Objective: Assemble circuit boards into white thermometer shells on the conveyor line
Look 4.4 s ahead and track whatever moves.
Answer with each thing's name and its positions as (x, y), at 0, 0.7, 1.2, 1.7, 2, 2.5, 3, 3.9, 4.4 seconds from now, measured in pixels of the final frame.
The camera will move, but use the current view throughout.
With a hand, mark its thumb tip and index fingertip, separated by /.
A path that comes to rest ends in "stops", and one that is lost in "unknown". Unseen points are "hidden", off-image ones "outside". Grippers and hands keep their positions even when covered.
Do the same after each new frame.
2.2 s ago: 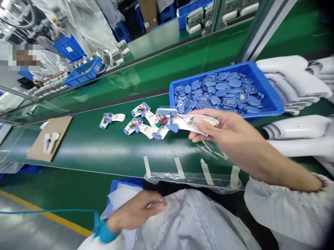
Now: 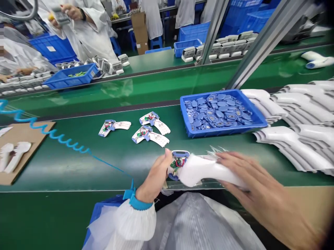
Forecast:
thermometer half with circuit board: (178, 165) (189, 154) (193, 156) (184, 158) (181, 162) (178, 162) (177, 156) (160, 145) (175, 147)
white thermometer shell cover: (209, 171) (190, 163) (193, 167) (177, 165) (177, 169) (175, 167) (175, 161) (164, 148) (178, 150)
left hand: (171, 149)/(184, 157) (190, 167)/(179, 153) (179, 168)/(175, 152) (189, 170)/(184, 167) (182, 173)/(183, 163) (185, 171)/(186, 164) (187, 164)/(181, 156) (164, 155)/(163, 148) (177, 155)/(175, 152)
right hand: (225, 179)/(220, 162) (197, 168)/(192, 168) (196, 168)/(185, 169) (178, 148)/(183, 158) (174, 144)/(186, 164) (171, 142)/(182, 161) (174, 136)/(179, 152) (190, 120)/(193, 119) unknown

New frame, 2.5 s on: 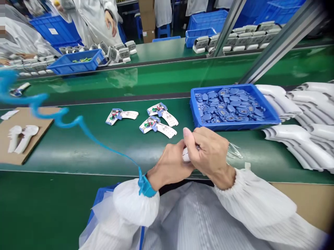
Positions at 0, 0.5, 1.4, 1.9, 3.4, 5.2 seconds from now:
thermometer half with circuit board: (190, 151) (188, 146) (173, 131) (195, 130) (205, 138) (181, 64)
white thermometer shell cover: (186, 156) (186, 150) (177, 133) (197, 134) (209, 139) (181, 62)
left hand: (194, 160)/(195, 154) (197, 154)/(190, 146) (171, 145)/(171, 138) (189, 144)/(186, 142) (191, 139)/(187, 146) unknown
right hand: (185, 130)/(195, 150) (188, 125)/(191, 142) (201, 112)/(203, 111) unknown

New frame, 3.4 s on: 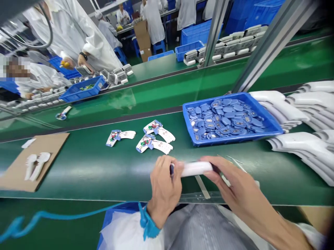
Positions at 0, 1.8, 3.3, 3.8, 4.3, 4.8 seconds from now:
thermometer half with circuit board: (187, 167) (159, 94) stops
white thermometer shell cover: (191, 169) (159, 93) stops
thermometer half with circuit board: (159, 130) (157, 127) (199, 167) (191, 162) (188, 164) (185, 174)
white thermometer shell cover: hidden hidden (306, 141) (206, 174) (183, 173) (188, 189)
right hand: (204, 170)/(198, 164) (160, 134)/(164, 132) unknown

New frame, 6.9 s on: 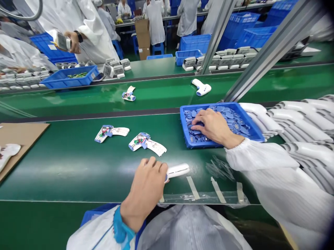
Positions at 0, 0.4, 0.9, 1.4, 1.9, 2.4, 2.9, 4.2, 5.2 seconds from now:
thermometer half with circuit board: (173, 169) (165, 162) (182, 154) (192, 159) (207, 222) (197, 217) (200, 167) (189, 191) (158, 103)
white thermometer shell cover: (175, 173) (164, 166) (181, 158) (191, 162) (203, 225) (192, 221) (197, 173) (192, 196) (159, 102)
small blue battery cap: hidden (198, 136) (201, 160) (224, 188) (255, 224) (248, 209) (244, 177) (229, 217) hidden
left hand: (163, 177)/(164, 169) (173, 165)/(167, 165) (183, 158)/(182, 158) (195, 165)/(191, 159) (214, 227)/(200, 209) (201, 225)/(195, 211) (196, 175)/(193, 168) (168, 168)/(170, 182) (149, 101)/(143, 116)
right hand: (191, 126)/(193, 126) (197, 133)/(191, 131) (193, 156)/(179, 149) (198, 161)/(191, 153) (212, 213)/(195, 213) (226, 193)/(208, 191) (210, 166)/(191, 160) (190, 185)/(192, 204) (205, 104)/(199, 105)

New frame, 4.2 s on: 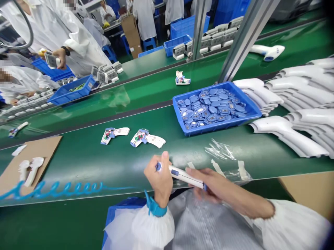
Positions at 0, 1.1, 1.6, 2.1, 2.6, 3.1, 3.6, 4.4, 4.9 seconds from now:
thermometer half with circuit board: (178, 174) (136, 101) (156, 76) stops
white thermometer shell cover: (182, 178) (137, 99) (157, 74) stops
thermometer half with circuit board: (182, 79) (182, 79) (170, 99) (156, 123) (171, 153) (183, 159) (178, 157) (182, 156) (168, 166)
white thermometer shell cover: hidden hidden hidden (273, 128) (273, 128) (239, 144) (216, 156) (184, 165) (171, 170)
small blue battery cap: (205, 187) hidden (145, 76) stops
left hand: (164, 158)/(168, 171) (137, 100)/(135, 115) (134, 97)/(132, 101) (167, 128)/(165, 126) (174, 153)/(170, 154) (183, 154)/(179, 153) (176, 146)/(184, 150) (186, 166)/(180, 162) (183, 174)/(182, 165)
right hand: (187, 171)/(192, 188) (191, 92)/(187, 94) unknown

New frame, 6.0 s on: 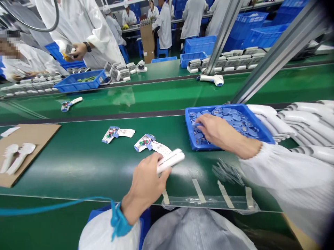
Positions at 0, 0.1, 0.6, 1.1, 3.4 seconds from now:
thermometer half with circuit board: (168, 158) (155, 157) (180, 154) (188, 166) (159, 92)
white thermometer shell cover: (170, 162) (153, 159) (182, 160) (190, 170) (159, 90)
thermometer half with circuit board: (71, 104) (71, 104) (71, 104) (71, 104) (116, 92)
small blue battery cap: hidden (200, 125) (195, 153) (210, 168) hidden
left hand: (167, 167)/(165, 161) (163, 157)/(160, 157) (189, 163)/(184, 161) (190, 168)/(183, 168) (114, 96)/(110, 97)
right hand: (200, 126)/(194, 125) (201, 129)/(192, 121) (189, 157)/(190, 152) (202, 170)/(198, 164) unknown

